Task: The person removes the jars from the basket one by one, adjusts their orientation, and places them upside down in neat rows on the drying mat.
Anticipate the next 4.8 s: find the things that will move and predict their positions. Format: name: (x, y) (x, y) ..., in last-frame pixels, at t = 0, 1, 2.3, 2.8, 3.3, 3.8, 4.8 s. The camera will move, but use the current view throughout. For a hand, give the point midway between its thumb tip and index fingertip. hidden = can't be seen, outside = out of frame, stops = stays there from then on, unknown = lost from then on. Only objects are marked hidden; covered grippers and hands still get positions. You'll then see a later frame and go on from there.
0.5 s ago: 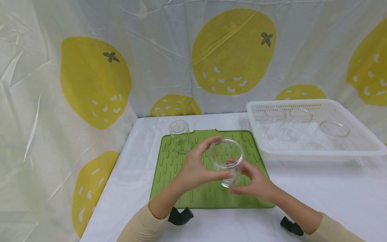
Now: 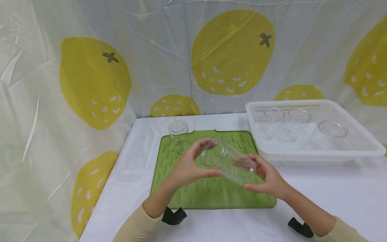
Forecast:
clear plastic jar: (229, 162) (234, 160) (231, 163) (230, 164) (226, 158) (223, 151) (210, 137)
left hand: (222, 157) (226, 171) (236, 175) (236, 175) (224, 176) (189, 182) unknown
right hand: (246, 171) (260, 154) (241, 154) (239, 156) (234, 149) (229, 141) (218, 126)

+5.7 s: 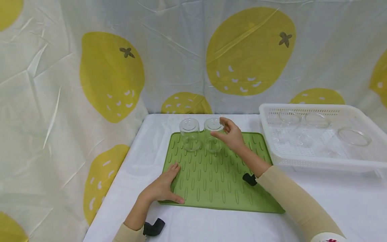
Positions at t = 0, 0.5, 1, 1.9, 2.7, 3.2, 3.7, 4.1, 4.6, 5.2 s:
right hand: (220, 125) (220, 126) (223, 124) (254, 133) (289, 139) (308, 142) (331, 144) (349, 144) (367, 137) (371, 132)

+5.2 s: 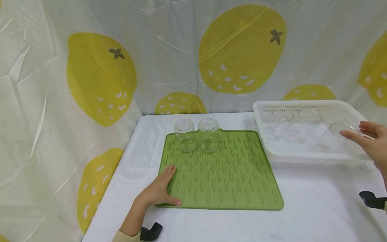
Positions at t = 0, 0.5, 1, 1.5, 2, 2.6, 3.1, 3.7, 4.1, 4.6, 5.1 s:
clear plastic jar: (335, 140) (336, 140) (336, 140) (338, 139) (339, 136) (334, 133) (326, 131) (312, 129) (299, 131) (282, 135) (266, 145)
right hand: (361, 126) (356, 131) (356, 131) (358, 131) (363, 127) (355, 119) (343, 117) (326, 118) (313, 123) (296, 127) (279, 137)

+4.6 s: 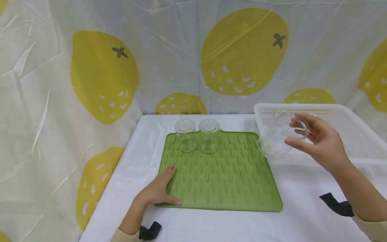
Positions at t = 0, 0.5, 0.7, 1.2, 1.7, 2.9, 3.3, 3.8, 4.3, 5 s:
clear plastic jar: (283, 136) (267, 147) (260, 151) (251, 160) (247, 166) (245, 168) (242, 167) (239, 167) (236, 160) (235, 159)
right hand: (297, 129) (280, 139) (272, 144) (261, 152) (256, 157) (252, 161) (249, 160) (248, 160) (241, 172) (234, 177)

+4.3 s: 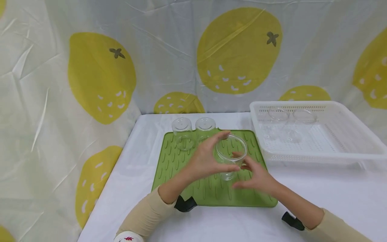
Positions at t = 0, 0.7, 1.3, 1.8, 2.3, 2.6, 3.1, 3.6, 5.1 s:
clear plastic jar: (230, 157) (230, 156) (232, 153) (237, 154) (241, 155) (241, 155) (242, 155) (241, 156) (235, 153)
left hand: (240, 150) (238, 150) (229, 147) (226, 150) (226, 158) (228, 161) (233, 167) (237, 169) (224, 170)
right hand: (236, 169) (229, 174) (243, 165) (255, 163) (263, 155) (264, 150) (259, 146) (252, 144) (242, 145)

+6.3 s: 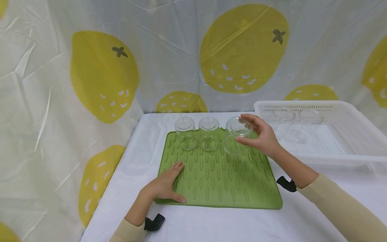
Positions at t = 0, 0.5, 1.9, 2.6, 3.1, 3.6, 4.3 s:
right hand: (244, 127) (242, 123) (240, 124) (244, 122) (261, 123) (283, 121) (299, 110)

